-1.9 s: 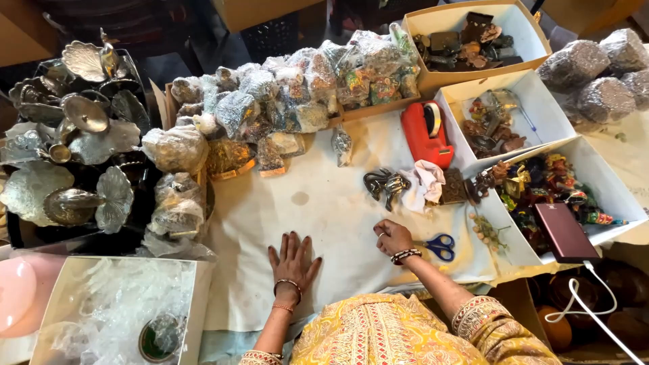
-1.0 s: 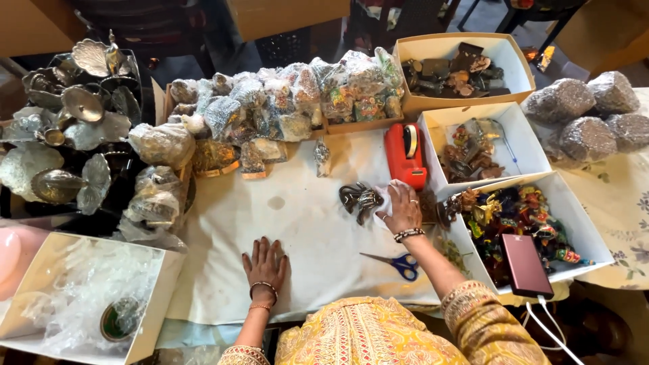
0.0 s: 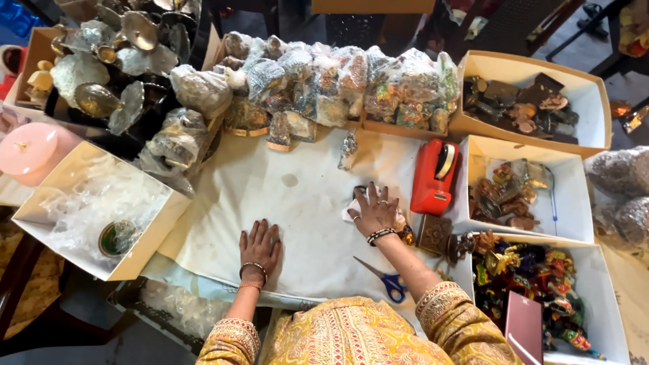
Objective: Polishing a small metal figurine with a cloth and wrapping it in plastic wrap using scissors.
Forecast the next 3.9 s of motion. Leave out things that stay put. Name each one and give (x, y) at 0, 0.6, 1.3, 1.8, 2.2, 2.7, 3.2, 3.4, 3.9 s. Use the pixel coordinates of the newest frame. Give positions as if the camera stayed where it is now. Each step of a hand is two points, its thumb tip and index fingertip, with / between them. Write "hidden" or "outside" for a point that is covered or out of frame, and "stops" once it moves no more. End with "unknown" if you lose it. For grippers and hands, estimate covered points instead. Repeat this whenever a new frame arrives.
pale pink polishing cloth: (369, 213) (376, 199) (360, 205) (363, 196) (361, 194) (358, 197) (355, 228) (347, 207) (354, 218)
left hand: (277, 243)/(274, 225) (277, 244)/(274, 226) (275, 246)/(270, 227) (274, 246)/(271, 229) (275, 257)/(265, 235) (254, 277)/(239, 261) (312, 247)/(303, 222) stops
right hand: (350, 212)/(357, 188) (351, 215)/(336, 210) (347, 214)/(354, 189) (355, 190)/(362, 187) (353, 194)/(361, 188) (349, 199)/(355, 186) (334, 246)/(318, 239) (344, 209)/(345, 194) (328, 218)/(328, 202)

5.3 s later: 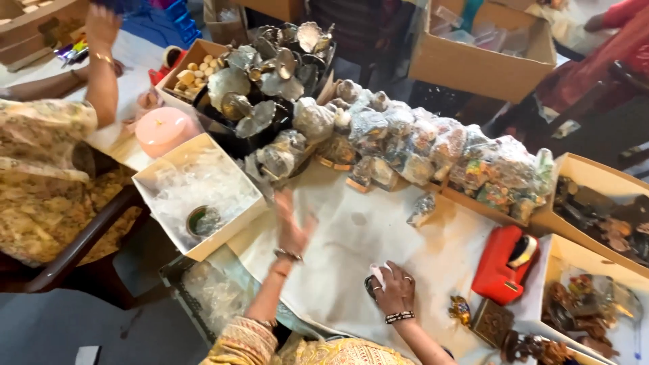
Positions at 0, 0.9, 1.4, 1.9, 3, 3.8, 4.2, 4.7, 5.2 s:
small dark metal figurine: (373, 288) (338, 242) (339, 251) (342, 227) (322, 243) (329, 226) (335, 241) (323, 246) (336, 245)
pale pink polishing cloth: (379, 275) (351, 272) (366, 297) (369, 245) (361, 261) (345, 269) (375, 279) (334, 259) (374, 286)
left hand: (313, 216)/(280, 194) (342, 278)/(355, 243) (347, 280)/(353, 255) (359, 249)/(373, 227) (333, 278)/(338, 258) (335, 272)/(344, 250) (332, 275)/(335, 251) (335, 284)/(331, 264) (339, 280)/(333, 266)
right hand: (374, 278)/(380, 267) (353, 286)/(349, 262) (368, 315)/(361, 290) (370, 249)/(375, 244) (376, 244)/(360, 253) (345, 282)/(348, 254) (382, 290)/(376, 264) (341, 273)/(332, 249) (383, 302)/(371, 282)

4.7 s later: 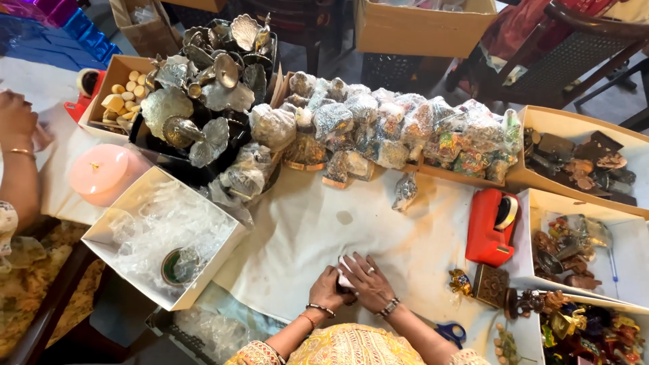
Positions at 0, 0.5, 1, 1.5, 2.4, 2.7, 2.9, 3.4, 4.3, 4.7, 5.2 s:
small dark metal figurine: (345, 283) (357, 275) (361, 276) (383, 263) (359, 275) (348, 265) (350, 273) (342, 258) (377, 282) (340, 243) (374, 274)
pale pink polishing cloth: (346, 274) (390, 285) (368, 267) (389, 269) (378, 257) (366, 265) (359, 255) (347, 259) (381, 249) (369, 281) (384, 236)
left hand: (353, 297)/(342, 278) (355, 292)/(345, 279) (363, 267)/(361, 260) (368, 268)/(363, 262) (359, 274)/(357, 269) (353, 264)/(351, 262) (357, 264)/(358, 262) (332, 248)/(343, 254) (367, 273)/(368, 275) (322, 239)/(328, 243) (366, 269)/(368, 269)
right hand: (356, 286)/(341, 265) (403, 298)/(386, 283) (367, 287)/(368, 260) (386, 280)/(401, 253) (374, 262)/(375, 251) (365, 266)/(364, 252) (366, 268)/(358, 240) (360, 269)/(348, 245) (384, 245)/(371, 255) (370, 272)/(359, 277) (386, 231)/(371, 242)

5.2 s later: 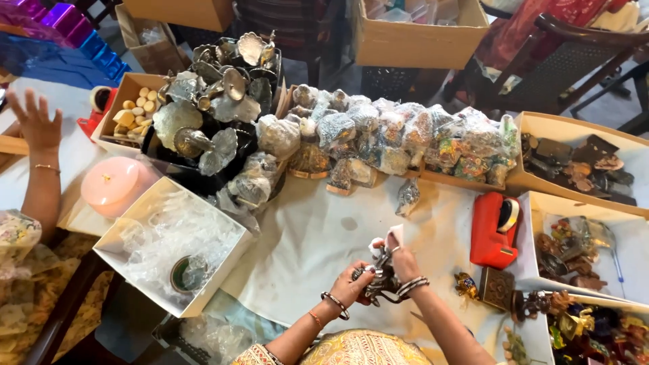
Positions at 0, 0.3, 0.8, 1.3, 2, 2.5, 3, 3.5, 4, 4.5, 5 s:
small dark metal figurine: (379, 276) (374, 273) (376, 275) (374, 279) (383, 299) (353, 254) (345, 255) (349, 254) (356, 261) (364, 269) (373, 277)
pale pink polishing cloth: (389, 239) (395, 249) (396, 257) (406, 257) (371, 267) (408, 259) (364, 257) (382, 283) (354, 249) (363, 246) (403, 268)
left hand: (371, 271)/(373, 271) (359, 259)/(363, 266) (372, 284)/(370, 274) (378, 280)/(370, 275) (385, 306)/(378, 297) (362, 265)/(347, 251) (353, 264)/(335, 255) (357, 263)/(340, 251) (359, 272)/(354, 267) (363, 269)/(360, 256) (371, 289)/(367, 269)
right hand: (391, 234)/(376, 245) (390, 248)/(372, 248) (394, 255)/(381, 256) (422, 248)/(410, 254) (375, 267)/(367, 275) (408, 250)/(405, 251) (365, 271)/(363, 249) (387, 292)/(375, 278) (358, 261)/(352, 244) (369, 256)/(361, 237) (408, 252)/(400, 251)

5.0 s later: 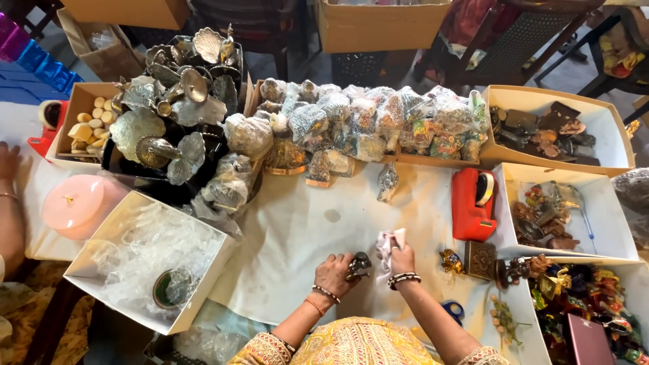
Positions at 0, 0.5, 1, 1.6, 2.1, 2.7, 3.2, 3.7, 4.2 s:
small dark metal figurine: (358, 267) (364, 271) (353, 262) (336, 267) (343, 269) (344, 263) (350, 273) (336, 256) (363, 279)
pale pink polishing cloth: (387, 252) (371, 276) (371, 250) (344, 242) (356, 269) (373, 262) (371, 276) (374, 255) (365, 249)
left hand: (358, 278)/(351, 260) (358, 277)/(358, 261) (349, 260)/(351, 260) (343, 263)/(340, 262) (342, 269)/(339, 264) (342, 266)/(338, 261) (351, 273)/(348, 265) (332, 253)/(333, 252) (358, 269)/(363, 266)
right hand: (390, 236)/(383, 237) (362, 252)/(359, 256) (360, 255)/(360, 239) (344, 256)/(343, 240) (365, 279)/(350, 266) (369, 258)/(366, 253) (363, 258)/(357, 267) (367, 261)/(364, 251) (365, 242)/(355, 249)

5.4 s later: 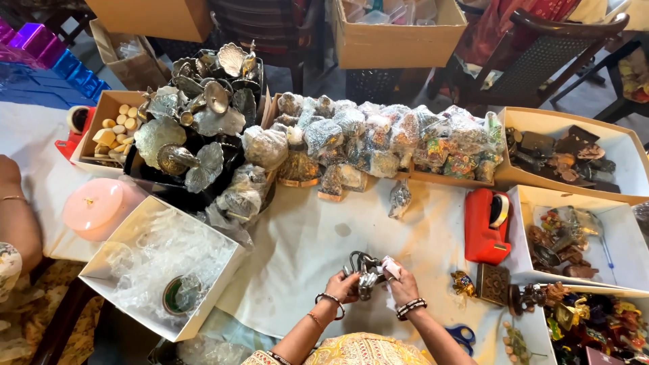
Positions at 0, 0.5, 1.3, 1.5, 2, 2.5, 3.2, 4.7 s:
small dark metal figurine: (366, 274) (362, 275) (364, 276) (362, 283) stops
pale pink polishing cloth: (390, 271) (389, 252) (370, 305) (382, 310) (392, 308) (396, 311) (394, 312) (398, 278)
left hand: (358, 273)/(358, 278) (354, 284)/(352, 292) (348, 277)/(352, 292) (351, 290)/(347, 298) (305, 317)/(280, 297) (301, 342)/(296, 344) (255, 341)/(252, 342) (353, 301)/(349, 269)
right hand: (384, 269)/(381, 261) (382, 256)/(383, 248) (373, 321)/(363, 311) (385, 334)/(375, 321) (398, 331)/(383, 315) (403, 335)/(387, 316) (400, 335)/(385, 319) (393, 291)/(393, 272)

